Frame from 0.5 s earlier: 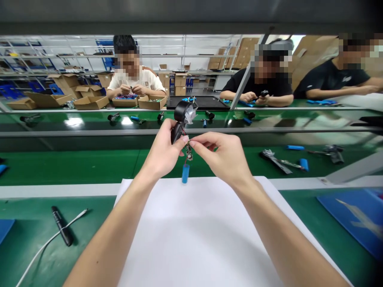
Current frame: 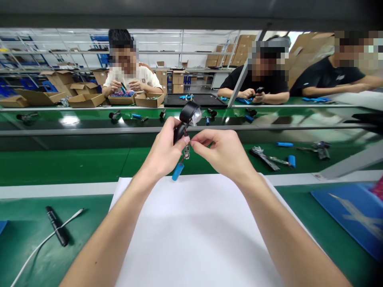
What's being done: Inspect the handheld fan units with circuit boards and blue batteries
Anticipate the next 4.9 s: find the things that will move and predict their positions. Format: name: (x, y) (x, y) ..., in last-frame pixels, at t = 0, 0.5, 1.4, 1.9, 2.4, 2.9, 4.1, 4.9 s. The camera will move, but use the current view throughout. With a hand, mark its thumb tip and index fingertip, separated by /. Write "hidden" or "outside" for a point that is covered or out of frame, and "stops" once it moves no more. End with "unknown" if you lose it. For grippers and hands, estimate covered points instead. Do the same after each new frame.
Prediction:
black handheld fan unit with circuit board and blue battery: (184, 124) (183, 123) (157, 128) (155, 149) (149, 160) hidden outside outside
black handheld fan unit with circuit board and blue battery: (321, 149) (321, 149) (321, 149) (321, 149) (299, 127) (284, 111) (154, 96) hidden
left hand: (191, 140)/(184, 132) (191, 140)/(183, 131) (170, 128)/(165, 131) (158, 153)/(150, 146) (152, 147)/(146, 146) (170, 142)/(169, 143) (181, 116)/(173, 135) (207, 115)/(215, 116)
right hand: (193, 142)/(191, 147) (195, 143)/(193, 148) (175, 153)/(174, 156) (200, 142)/(200, 134) unknown

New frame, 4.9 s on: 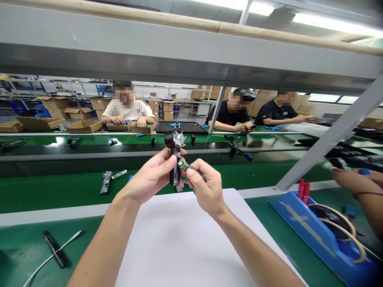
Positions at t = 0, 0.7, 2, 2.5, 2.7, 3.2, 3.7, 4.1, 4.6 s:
black handheld fan unit with circuit board and blue battery: (175, 153) (177, 149) (183, 153) (184, 154) (184, 154) (184, 154) (162, 164) (172, 173) (164, 179)
black handheld fan unit with circuit board and blue battery: (236, 151) (236, 151) (236, 151) (236, 151) (236, 151) (236, 151) (236, 151) (236, 151) (195, 152)
left hand: (180, 155)/(186, 153) (182, 157)/(187, 146) (197, 168)/(188, 158) (179, 173)/(179, 171) (184, 179)/(184, 181) (189, 161)/(193, 158) (167, 162)/(169, 164) (176, 172)/(173, 175) (163, 179)/(162, 183)
right hand: (188, 168)/(189, 180) (191, 166)/(195, 179) (191, 164)/(193, 156) unknown

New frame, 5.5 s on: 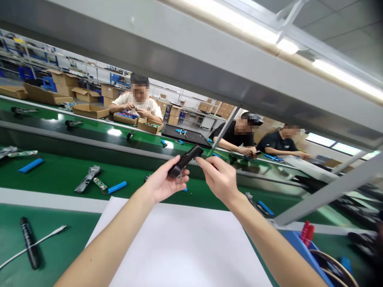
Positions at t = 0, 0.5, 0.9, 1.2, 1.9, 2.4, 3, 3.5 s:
black handheld fan unit with circuit board and blue battery: (186, 161) (187, 162) (192, 159) (199, 166) (198, 159) (205, 163) (207, 166) (204, 164)
left hand: (178, 155)/(185, 165) (183, 168)/(178, 155) (187, 161)/(183, 155) (195, 163)/(195, 167) (209, 171)/(205, 164) (199, 166)/(203, 162) (202, 170)/(208, 164) (208, 176)/(203, 163)
right hand: (204, 164)/(197, 162) (208, 170)/(204, 174) (207, 173)/(202, 171) (217, 173)/(208, 173) (207, 174)/(200, 175) (212, 177)/(206, 179) (214, 183)/(208, 185) (213, 182)/(206, 169)

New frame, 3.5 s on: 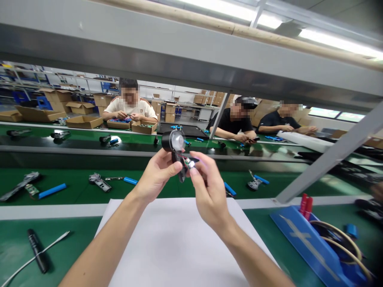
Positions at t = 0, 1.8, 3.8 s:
black handheld fan unit with circuit board and blue battery: (177, 152) (219, 172) (232, 156)
left hand: (185, 163)/(183, 152) (163, 143)/(175, 143) (197, 170)/(197, 161)
right hand: (193, 169)/(186, 158) (199, 178)/(202, 172) (205, 171)/(207, 162)

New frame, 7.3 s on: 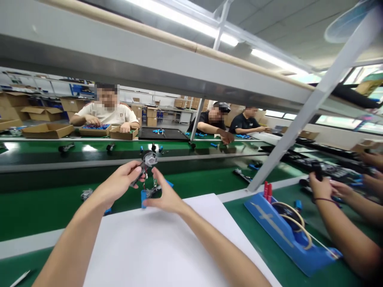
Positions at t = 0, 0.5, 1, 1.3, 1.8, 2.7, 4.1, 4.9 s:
black handheld fan unit with circuit board and blue battery: (146, 165) (145, 152) (162, 164) (204, 218) (219, 231) stops
black handheld fan unit with circuit board and blue battery: (155, 191) (155, 191) (155, 191) (155, 191) (155, 191) hidden (143, 155) (148, 153)
left hand: (148, 168)/(145, 168) (145, 155)/(149, 154) (166, 168)/(165, 167) (218, 225)/(211, 224) (202, 224)/(195, 225) unknown
right hand: (142, 203)/(150, 169) (178, 168)/(179, 169) (201, 180)/(203, 172) (246, 254)/(237, 238) outside (146, 205)/(157, 165) (159, 168)/(155, 182) (164, 168)/(157, 182)

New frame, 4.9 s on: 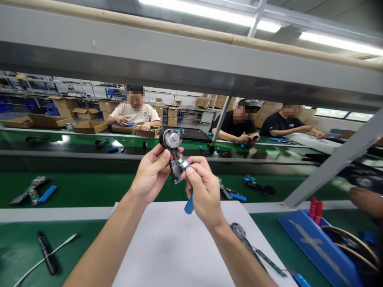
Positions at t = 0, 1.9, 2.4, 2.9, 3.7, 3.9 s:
black handheld fan unit with circuit board and blue battery: (173, 150) (190, 165) outside (272, 198) (186, 169) (189, 175)
left hand: (175, 149)/(177, 145) (200, 173)/(177, 151) (146, 148)/(140, 136) (177, 177)/(180, 172) (189, 174)/(190, 173) (192, 178)/(192, 177)
right hand: (189, 166)/(181, 179) (193, 176)/(200, 182) (237, 170)/(241, 190) (229, 189)/(231, 205) (198, 173)/(198, 181) (203, 174)/(203, 182)

